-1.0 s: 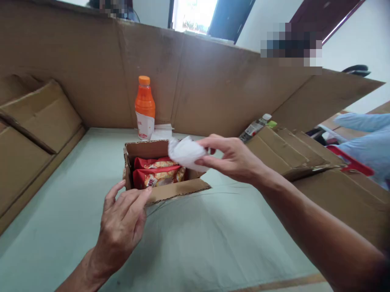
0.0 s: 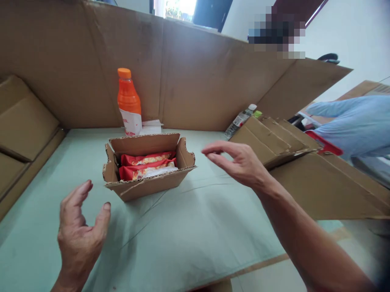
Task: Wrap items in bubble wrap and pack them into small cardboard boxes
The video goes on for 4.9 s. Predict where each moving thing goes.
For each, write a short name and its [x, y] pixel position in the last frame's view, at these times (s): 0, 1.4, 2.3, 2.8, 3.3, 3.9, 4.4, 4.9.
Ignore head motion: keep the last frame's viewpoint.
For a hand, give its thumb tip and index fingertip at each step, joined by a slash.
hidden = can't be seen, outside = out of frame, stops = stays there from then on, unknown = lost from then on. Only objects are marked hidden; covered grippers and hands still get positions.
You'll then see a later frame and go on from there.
small cardboard box with red snack packets: [148, 168] [300, 212] [297, 193] stops
small cardboard box with white and blue snack packets: [9, 177] [9, 177] [9, 177] [9, 177] outside [149, 222] [72, 216] [95, 209]
piece of bubble wrap: hidden [154, 156] [154, 156] [154, 156] [154, 156] [154, 156] [154, 156] [170, 145]
left hand: [109, 203]/[85, 182] [213, 232]/[202, 211] [209, 256]/[214, 244] outside outside [104, 259]/[78, 226] [66, 252]/[50, 243] [91, 242]/[76, 233]
right hand: [206, 157]/[199, 156] [304, 239]/[337, 229] [285, 216]/[292, 204] unknown

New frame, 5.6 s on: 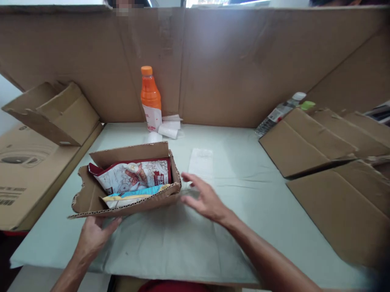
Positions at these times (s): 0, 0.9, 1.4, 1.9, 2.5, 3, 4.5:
small cardboard box with white and blue snack packets: [128, 185] [148, 162] [148, 162] [148, 162] [148, 162] [148, 162] [152, 158]
piece of bubble wrap: [201, 165] [200, 179] [197, 226] [197, 235] [186, 252] [187, 244] [191, 166]
left hand: [120, 213]/[109, 201] [157, 235]/[161, 223] [182, 234]/[179, 211] [180, 257]/[186, 234] [172, 261]/[181, 240] [174, 236]/[176, 220] [127, 177]/[135, 160]
right hand: [183, 196]/[182, 176] [203, 201]/[196, 197] [224, 249]/[218, 236] [199, 254]/[193, 250] [196, 258]/[188, 249] [190, 240]/[192, 228] [206, 169]/[200, 164]

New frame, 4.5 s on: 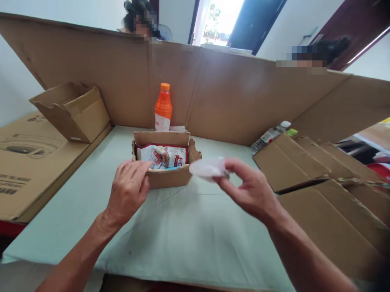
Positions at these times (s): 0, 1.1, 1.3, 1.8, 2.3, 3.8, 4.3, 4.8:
small cardboard box with white and blue snack packets: [165, 161] [164, 161] [162, 160] [219, 201] [242, 177] [272, 162] stops
small cardboard box with red and orange snack packets: [74, 112] [74, 112] [74, 112] [74, 112] [74, 112] [74, 112] [83, 114] [109, 179]
piece of bubble wrap: [208, 169] [163, 162] [163, 162] [163, 162] [163, 162] hidden hidden hidden
left hand: [145, 175]/[155, 160] [136, 189]/[121, 171] [144, 175]/[135, 164] [181, 206]/[173, 190] [219, 183]/[199, 166] [140, 162]/[142, 155] [79, 111]/[77, 108] [53, 214]/[9, 184]
right hand: [218, 173]/[213, 168] [203, 183]/[205, 173] [183, 173]/[186, 161] [240, 250]/[254, 225] [247, 207]/[277, 189] [239, 206]/[238, 195] [230, 214]/[229, 204] [192, 208]/[190, 195]

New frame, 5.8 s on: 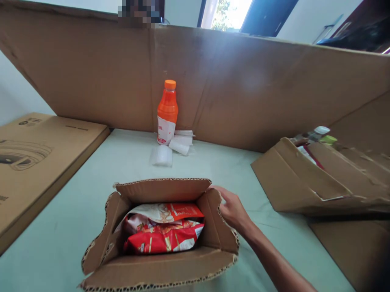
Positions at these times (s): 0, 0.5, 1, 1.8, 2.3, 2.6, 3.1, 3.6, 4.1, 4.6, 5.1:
small cardboard box with red and orange snack packets: hidden hidden hidden [170, 166] [167, 167] [170, 168] [178, 157] [180, 165] stops
piece of bubble wrap: [161, 156] [180, 154] [222, 248] [222, 248] [222, 248] [222, 248] [222, 248] [231, 267] outside [179, 263] [182, 249]
right hand: [208, 199]/[199, 190] [187, 150]/[181, 150] [234, 229]/[229, 212] [212, 185]/[208, 169] [242, 260]/[234, 248] [235, 241]/[230, 226] [208, 194]/[205, 178] outside [229, 227]/[228, 218] [185, 223]/[181, 209] outside

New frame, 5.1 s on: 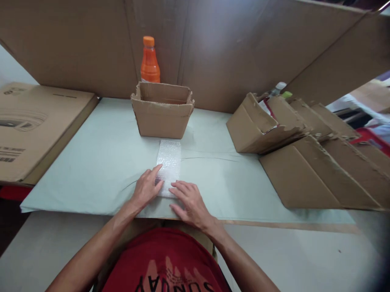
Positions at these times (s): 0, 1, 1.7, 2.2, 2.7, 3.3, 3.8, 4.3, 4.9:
small cardboard box with red and orange snack packets: [163, 110] [163, 110] [163, 110] [163, 110] [168, 109] [171, 164] [167, 166] [166, 169] [239, 184]
piece of bubble wrap: [168, 168] [161, 182] [161, 190] [160, 197] [193, 189] [202, 148] [159, 161] [319, 180] [319, 180]
left hand: [160, 180]/[162, 164] [153, 197]/[157, 186] [150, 191]/[152, 182] [157, 196]/[149, 176] [158, 110]/[163, 101] [159, 188]/[171, 184] [158, 199]/[171, 195] unknown
right hand: [173, 201]/[169, 190] [170, 198]/[166, 192] [166, 205]/[162, 195] [163, 205]/[162, 188] [195, 186]/[193, 185] [203, 149]/[205, 144] [163, 166]/[163, 167] [203, 192]/[206, 168] [241, 218]/[247, 212]

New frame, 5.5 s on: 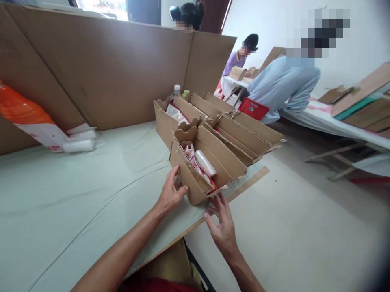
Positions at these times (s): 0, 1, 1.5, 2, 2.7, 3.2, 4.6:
piece of bubble wrap: [205, 163] [205, 163] [205, 163] [179, 172] [150, 182] [137, 183] [95, 142]
left hand: [188, 184]/[178, 165] [179, 208]/[184, 200] [166, 262]/[178, 245] [165, 277]/[177, 260] [154, 178]/[155, 171] [137, 181]/[138, 176] [121, 151]/[118, 150]
right hand: [207, 210]/[213, 193] [200, 209]/[194, 203] [199, 230]/[191, 223] [201, 149]/[202, 150] [172, 133]/[170, 134] [163, 103]/[168, 111] [219, 143]/[214, 141]

